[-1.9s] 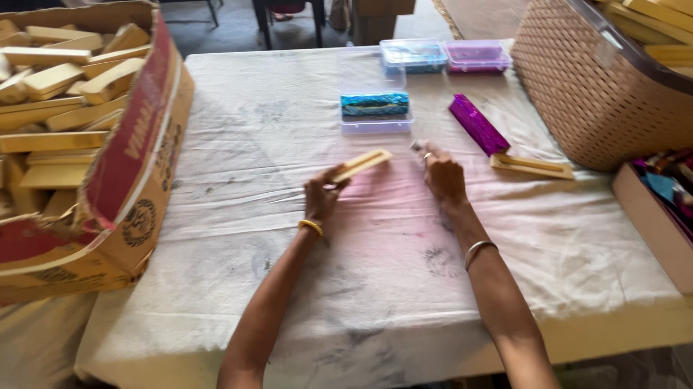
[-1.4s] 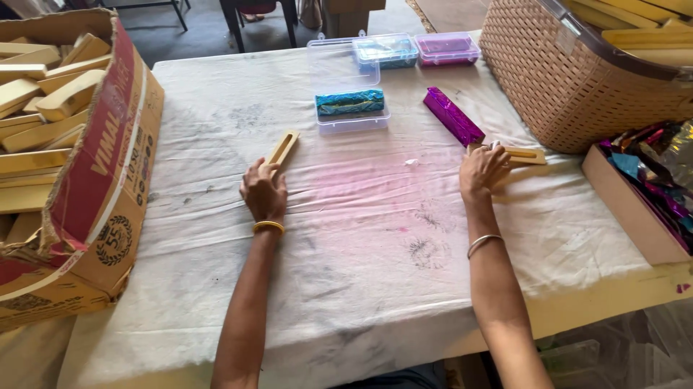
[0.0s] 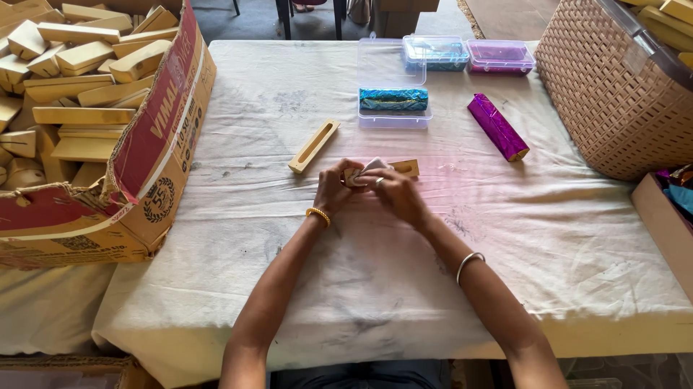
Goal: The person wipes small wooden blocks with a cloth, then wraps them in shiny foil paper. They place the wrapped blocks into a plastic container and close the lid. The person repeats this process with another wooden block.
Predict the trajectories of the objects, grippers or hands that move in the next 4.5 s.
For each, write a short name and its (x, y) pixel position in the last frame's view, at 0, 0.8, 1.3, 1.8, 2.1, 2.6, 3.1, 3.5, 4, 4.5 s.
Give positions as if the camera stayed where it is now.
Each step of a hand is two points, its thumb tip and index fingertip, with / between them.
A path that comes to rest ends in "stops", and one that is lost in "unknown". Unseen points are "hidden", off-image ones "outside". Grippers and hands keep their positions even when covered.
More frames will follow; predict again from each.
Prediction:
slotted wooden block: (383, 173) (371, 155) (364, 153) (365, 159) (366, 157) (369, 156) (365, 151) (358, 148) (360, 148) (371, 156)
small white wiping cloth: (370, 170) (398, 144) (396, 144) (390, 146) (386, 148) (379, 149) (354, 152) (346, 151) (347, 143) (342, 150)
left hand: (369, 187)/(361, 166) (369, 166)/(353, 143) (361, 164)/(348, 147) (361, 172)/(354, 152) (360, 173)/(352, 152) (358, 173)/(353, 154) (349, 167)/(343, 159) (341, 156)/(331, 137) (345, 163)/(339, 141) (346, 167)/(336, 139)
right hand: (368, 183)/(357, 181) (395, 150)/(397, 146) (385, 154)/(380, 152) (389, 155)/(383, 151) (381, 155)/(377, 154) (364, 161)/(356, 161) (340, 164)/(333, 150) (344, 163)/(334, 143) (342, 166)/(335, 143) (351, 157)/(332, 149)

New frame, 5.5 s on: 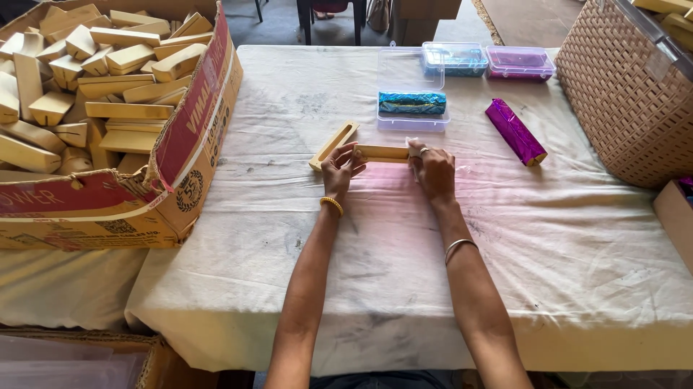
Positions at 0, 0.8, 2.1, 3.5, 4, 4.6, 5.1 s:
slotted wooden block: (387, 153) (404, 159) (393, 164) stops
small white wiping cloth: (414, 146) (394, 160) (386, 158) (383, 159) (381, 157) (381, 157) (371, 161)
left hand: (356, 150)/(354, 142) (380, 166)/(376, 167) (376, 178)/(361, 160) (376, 177)/(363, 159) (375, 175)/(361, 157) (374, 176)/(361, 157) (368, 170)/(360, 159)
right hand: (411, 157)/(412, 139) (396, 171)/(387, 155) (384, 170)/(378, 157) (383, 171)/(376, 157) (380, 170)/(375, 154) (380, 169)/(376, 154) (379, 174)/(364, 157)

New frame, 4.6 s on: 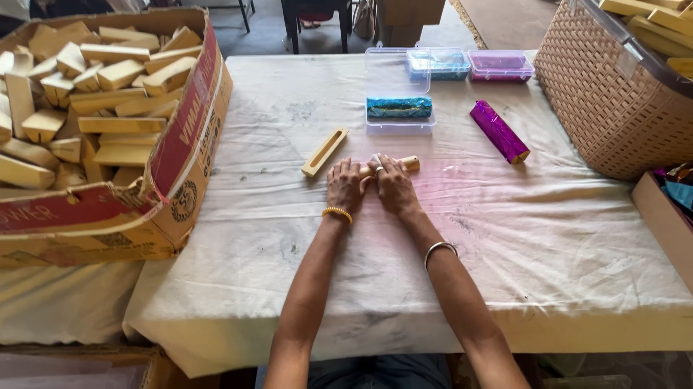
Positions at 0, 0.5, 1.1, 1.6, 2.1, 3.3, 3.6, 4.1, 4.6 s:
slotted wooden block: (386, 166) (385, 169) (380, 167) (388, 167) (385, 169) (406, 167) (399, 162) (365, 157) (394, 151)
small white wiping cloth: (377, 162) (368, 166) (401, 157) (382, 162) (361, 167) (442, 153) (435, 153) (401, 178) (379, 176)
left hand: (371, 181)/(357, 163) (365, 176)/(356, 165) (368, 176)/(357, 160) (364, 175)/(351, 149) (349, 156)/(358, 153) (382, 163)/(386, 152) (362, 157)/(368, 147) (386, 174)/(381, 158) (360, 169)/(382, 188)
right hand: (377, 174)/(371, 160) (375, 179)/(360, 163) (397, 159)/(392, 150) (390, 168)/(375, 155) (364, 177)/(357, 160) (446, 151)/(436, 158) (441, 146)/(437, 151) (408, 154)/(392, 166) (374, 173)/(368, 165)

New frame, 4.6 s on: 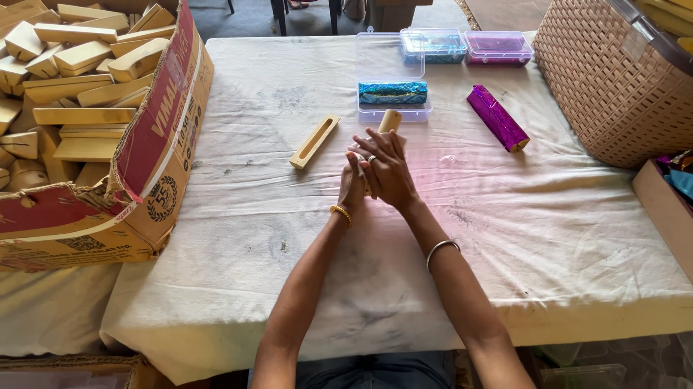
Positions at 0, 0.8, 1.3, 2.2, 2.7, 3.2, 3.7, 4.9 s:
slotted wooden block: (382, 134) (393, 170) (390, 165) (377, 158) (380, 158) (388, 161) (371, 159) (384, 151)
small white wiping cloth: (368, 160) (419, 134) (407, 147) (405, 152) (388, 149) (378, 162) (384, 160) (433, 139)
left hand: (348, 154)/(371, 173) (389, 170)/(390, 163) (384, 178)/(379, 163) (368, 172)/(358, 149) (370, 172)/(366, 148) (368, 172)/(364, 151) (365, 170)/(346, 143) (364, 166)/(358, 156)
right hand: (363, 157)/(356, 149) (431, 128)/(424, 130) (416, 134)/(409, 147) (396, 156)/(394, 155) (392, 148)/(385, 148) (372, 162)/(369, 154) (374, 159)/(384, 150) (431, 150)/(436, 135)

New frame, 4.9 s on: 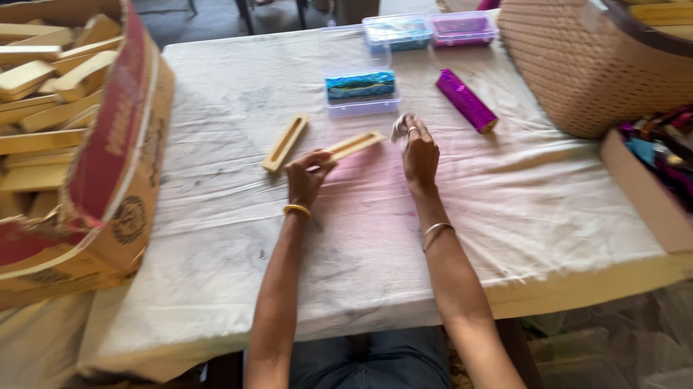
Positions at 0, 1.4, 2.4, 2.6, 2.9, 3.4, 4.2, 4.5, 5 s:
slotted wooden block: (350, 147) (325, 152) stops
small white wiping cloth: (401, 129) (463, 144) stops
blue and silver foil sheet: hidden hidden (619, 152) (624, 157) (639, 152) (664, 159) (439, 149) (414, 197) (383, 194)
left hand: (334, 162)/(327, 153) (428, 194)/(439, 191) (620, 161)/(601, 159) (620, 159)/(602, 162) (640, 154)/(618, 161) (646, 135)/(628, 145) (365, 136)/(364, 150) (343, 177)/(340, 184) (359, 211)/(356, 201)
right hand: (400, 140)/(403, 124) (625, 164)/(634, 162) (644, 174)/(652, 168) (664, 172)/(669, 165) (662, 178)/(673, 170) (656, 182)/(680, 169) (528, 120)/(544, 100) (396, 184)/(405, 178) (357, 199)/(374, 194)

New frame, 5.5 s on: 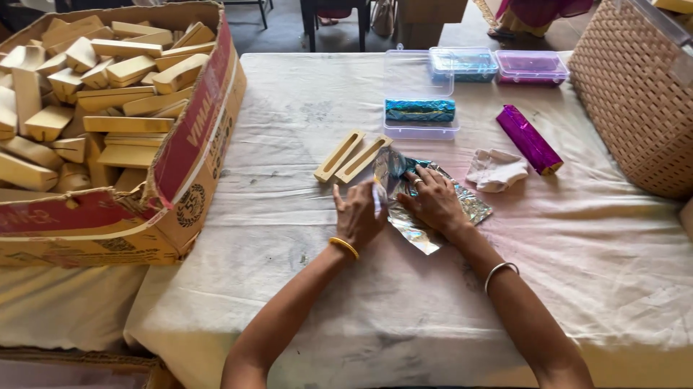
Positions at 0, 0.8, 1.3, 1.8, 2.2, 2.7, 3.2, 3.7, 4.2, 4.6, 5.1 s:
blue and silver foil sheet: (427, 199) (423, 201) (425, 203) (416, 192) (412, 191) (425, 204) (417, 190) (410, 206) (408, 208) (408, 209) (421, 217)
left hand: (385, 203)/(374, 176) (403, 218)/(397, 195) (388, 209)/(384, 184) (373, 199)/(381, 180) (363, 195)/(375, 182) (404, 192)/(406, 176) (367, 190)/(387, 167) (376, 162)/(373, 148) (411, 219)/(403, 193) (414, 191)/(414, 174) (427, 208)/(416, 172)
right hand: (397, 197)/(408, 172) (404, 193)/(409, 178) (400, 199)/(426, 193) (420, 187)/(432, 152) (404, 200)/(405, 171) (416, 226)/(415, 188) (417, 196)/(429, 190) (380, 222)/(399, 201) (392, 234)/(402, 193) (386, 244)/(406, 208) (361, 142)/(346, 124)

